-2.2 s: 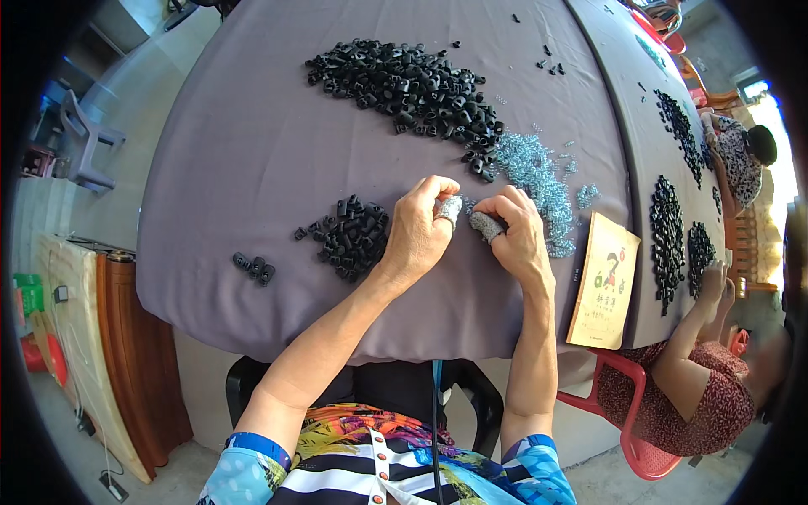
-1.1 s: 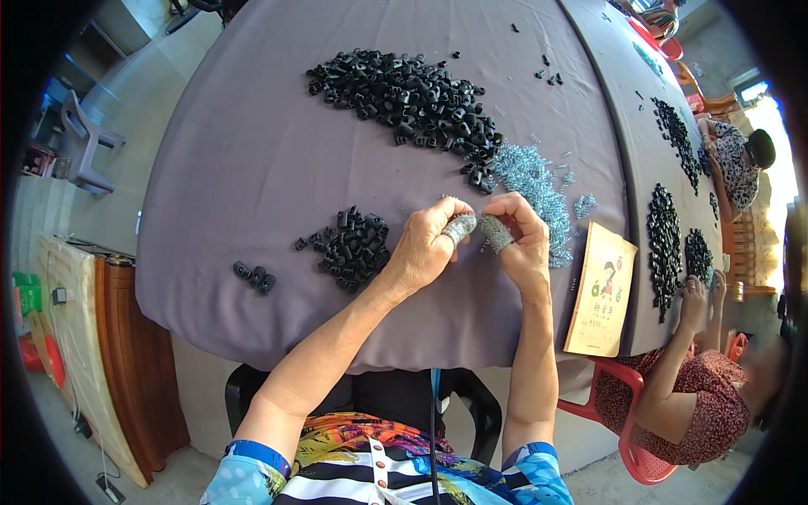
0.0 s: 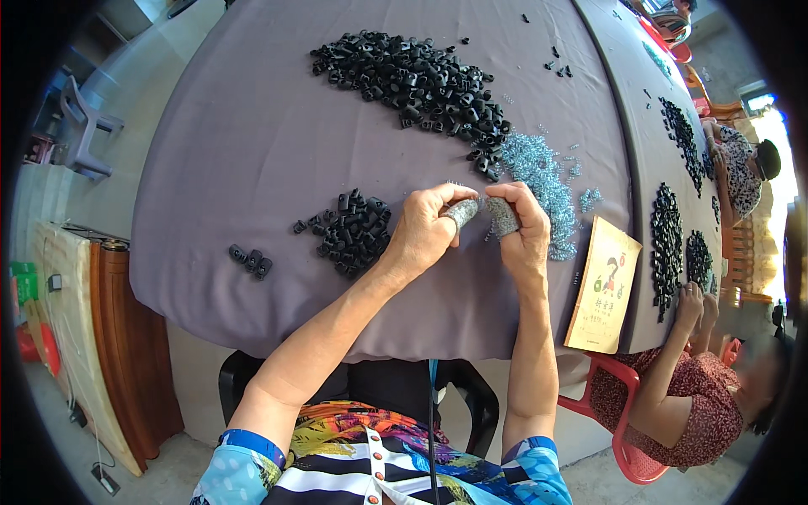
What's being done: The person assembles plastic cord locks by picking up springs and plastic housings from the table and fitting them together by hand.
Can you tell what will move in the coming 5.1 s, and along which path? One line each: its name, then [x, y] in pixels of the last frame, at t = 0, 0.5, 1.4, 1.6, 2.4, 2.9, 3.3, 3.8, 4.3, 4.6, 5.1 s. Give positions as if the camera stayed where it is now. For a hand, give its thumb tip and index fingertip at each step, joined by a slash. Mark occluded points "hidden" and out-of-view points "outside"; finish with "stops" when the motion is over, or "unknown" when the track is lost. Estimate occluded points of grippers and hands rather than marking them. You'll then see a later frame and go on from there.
small blue metal springs: [482, 198] [478, 197] [485, 201] [485, 204] [488, 206] [489, 210] [482, 201] [484, 203] [483, 201] [482, 200] [487, 215]
left hand: [467, 206]/[479, 202] [463, 197]/[464, 218] [471, 208]/[474, 208] [473, 213]/[476, 208] [482, 226]/[484, 207] [479, 219]/[490, 210] [471, 205]/[481, 205] [471, 203]/[480, 204] [470, 204]/[478, 204] [462, 204]/[472, 205] [450, 214]/[463, 199]
right hand: [506, 218]/[491, 192] [489, 219]/[488, 201] [501, 213]/[494, 196] [500, 209]/[496, 201] [497, 204]/[497, 223] [497, 204]/[494, 216] [497, 208]/[494, 204] [490, 208]/[492, 193] [494, 209]/[491, 202] [501, 214]/[496, 197] [521, 233]/[498, 208]

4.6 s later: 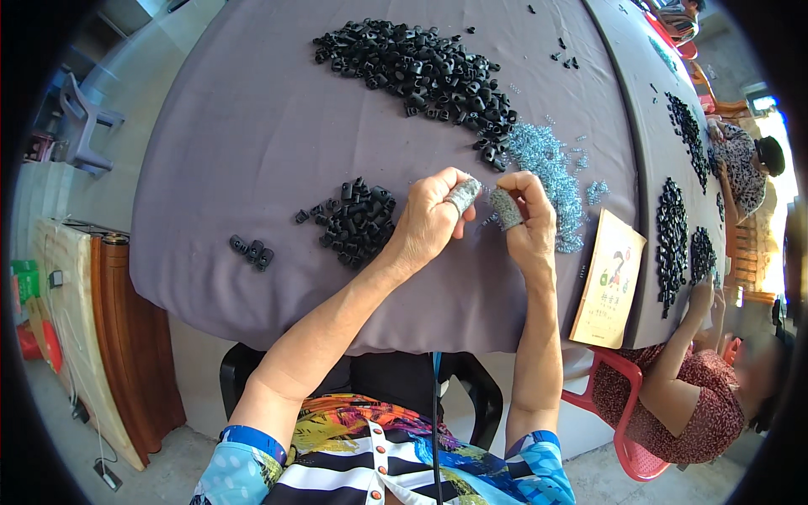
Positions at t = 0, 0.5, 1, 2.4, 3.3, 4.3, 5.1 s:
small blue metal springs: [489, 191] [493, 205] [486, 214] hidden hidden hidden hidden
left hand: [469, 194]/[478, 195] [455, 204]/[470, 190] [472, 223]/[478, 214] outside [306, 383]/[324, 379] [254, 252]/[253, 239] [337, 180]/[335, 168]
right hand: [507, 205]/[503, 187] [527, 225]/[505, 198] [518, 226]/[497, 208] [513, 186]/[514, 176] [522, 191]/[520, 178] [481, 211]/[478, 197] [437, 242]/[438, 231]

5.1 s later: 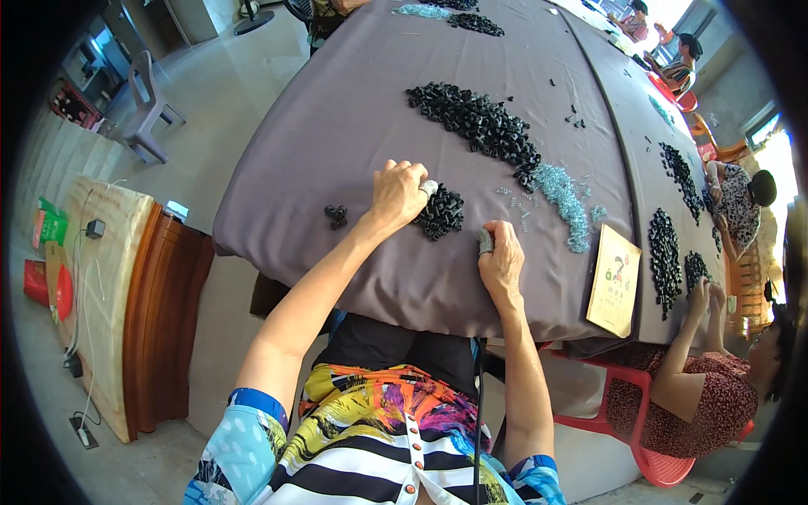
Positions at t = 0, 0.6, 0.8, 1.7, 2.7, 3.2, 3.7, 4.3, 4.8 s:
black plastic cord lock housing: hidden [436, 189] [439, 185] [430, 252] [404, 232] [447, 245] [447, 249] stops
black plastic cord lock plunger: hidden hidden hidden hidden [413, 218] [459, 248] [451, 251] stops
left hand: [423, 186]/[422, 178] [435, 195]/[431, 185] [436, 190]/[435, 182] [423, 256]/[431, 246] [401, 237]/[409, 229] [437, 243]/[445, 238] [441, 249]/[447, 247] stops
right hand: [488, 237]/[490, 228] [489, 241]/[489, 227] [490, 241]/[488, 227] [446, 261]/[439, 247] [429, 218]/[423, 208] [463, 252]/[460, 244] [454, 256]/[453, 250] stops

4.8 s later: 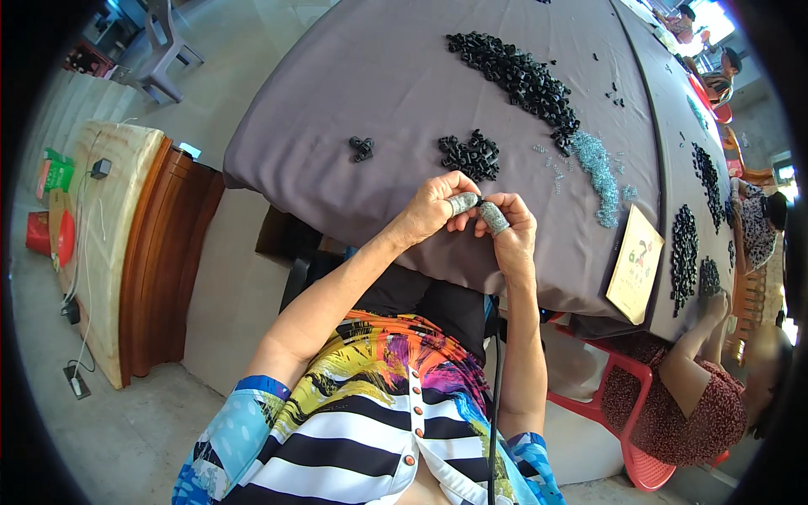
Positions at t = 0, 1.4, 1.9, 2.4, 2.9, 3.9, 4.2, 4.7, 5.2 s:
black plastic cord lock housing: [480, 201] [469, 216] [475, 216] [475, 222] [477, 216] [480, 211] [455, 195] [409, 173] [364, 154]
left hand: [473, 197]/[477, 197] [466, 214]/[467, 214] [469, 217]/[470, 217] [462, 221]/[470, 221] [466, 217]/[472, 216] [472, 206]/[480, 194] [449, 196]/[450, 185] [371, 158]/[378, 151] [442, 162]/[449, 157]
right hand: [485, 207]/[486, 201] [468, 225]/[475, 223] [472, 227]/[479, 225] [473, 229]/[481, 229] [467, 227]/[474, 213] [467, 221]/[471, 196] [495, 208]/[505, 187] [559, 190]/[563, 187] [543, 210]/[545, 202]

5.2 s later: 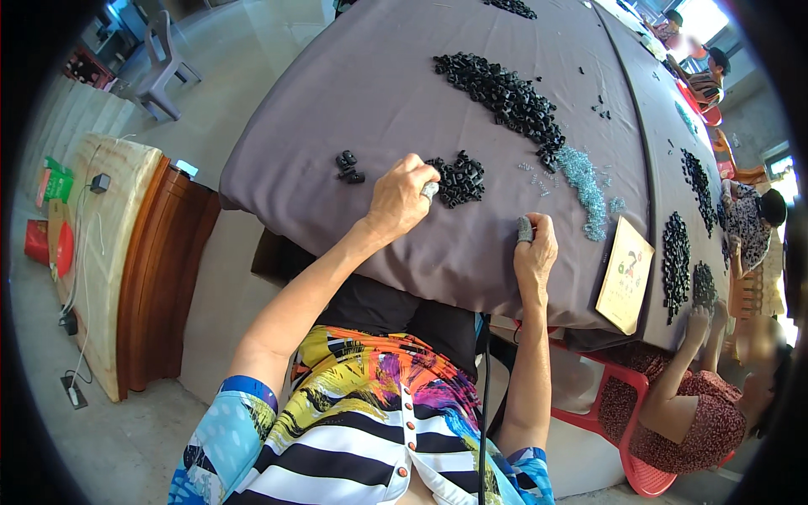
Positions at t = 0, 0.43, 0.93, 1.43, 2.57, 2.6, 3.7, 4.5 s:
black plastic cord lock housing: hidden hidden hidden [453, 206] [456, 220] [454, 219] [462, 208] [471, 216]
left hand: [428, 185]/[435, 179] [471, 172]/[465, 169] [475, 173]/[474, 164] [451, 215]/[458, 200] [450, 219]/[455, 217] [449, 219]/[454, 217] [454, 203]/[458, 202] [464, 213]/[467, 210]
right hand: [529, 227]/[531, 219] [523, 225]/[528, 220] [523, 225]/[528, 220] [525, 230]/[528, 220] [460, 232]/[464, 224] [459, 230]/[464, 224] [493, 211]/[490, 200] [482, 218]/[482, 219]

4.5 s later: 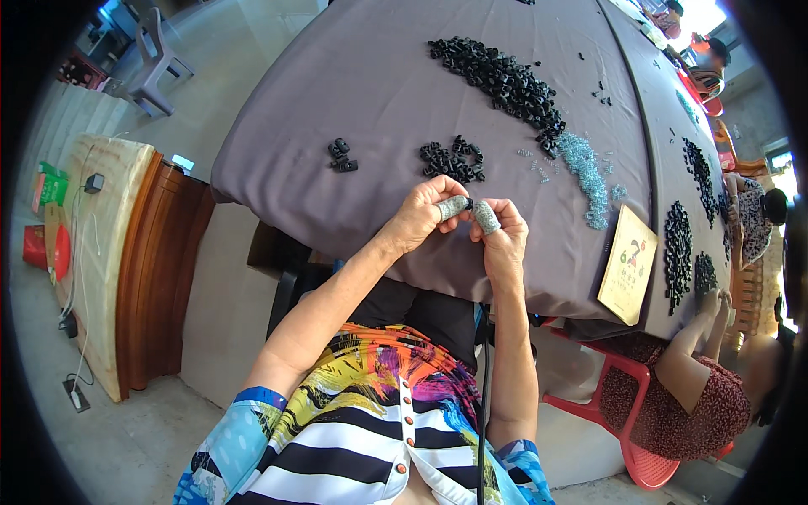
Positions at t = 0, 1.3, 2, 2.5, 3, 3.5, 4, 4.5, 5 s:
black plastic cord lock housing: [470, 203] [466, 220] [463, 228] [463, 227] [463, 223] [464, 226] [462, 220] [461, 218] [464, 213]
left hand: [462, 200]/[465, 197] [460, 220]/[463, 215] [453, 228]/[458, 225] [451, 230]/[458, 226] [457, 221]/[457, 219] [452, 228]/[457, 224] [460, 213]/[458, 215] [459, 209]/[458, 212] [461, 201]/[460, 208]
right hand: [481, 205]/[481, 206] [471, 221]/[480, 225] [464, 235]/[473, 236] [464, 238]/[471, 237] [461, 229]/[470, 232] [462, 236]/[468, 236] [462, 229]/[470, 226] [462, 228]/[469, 224] [469, 224]/[474, 220]

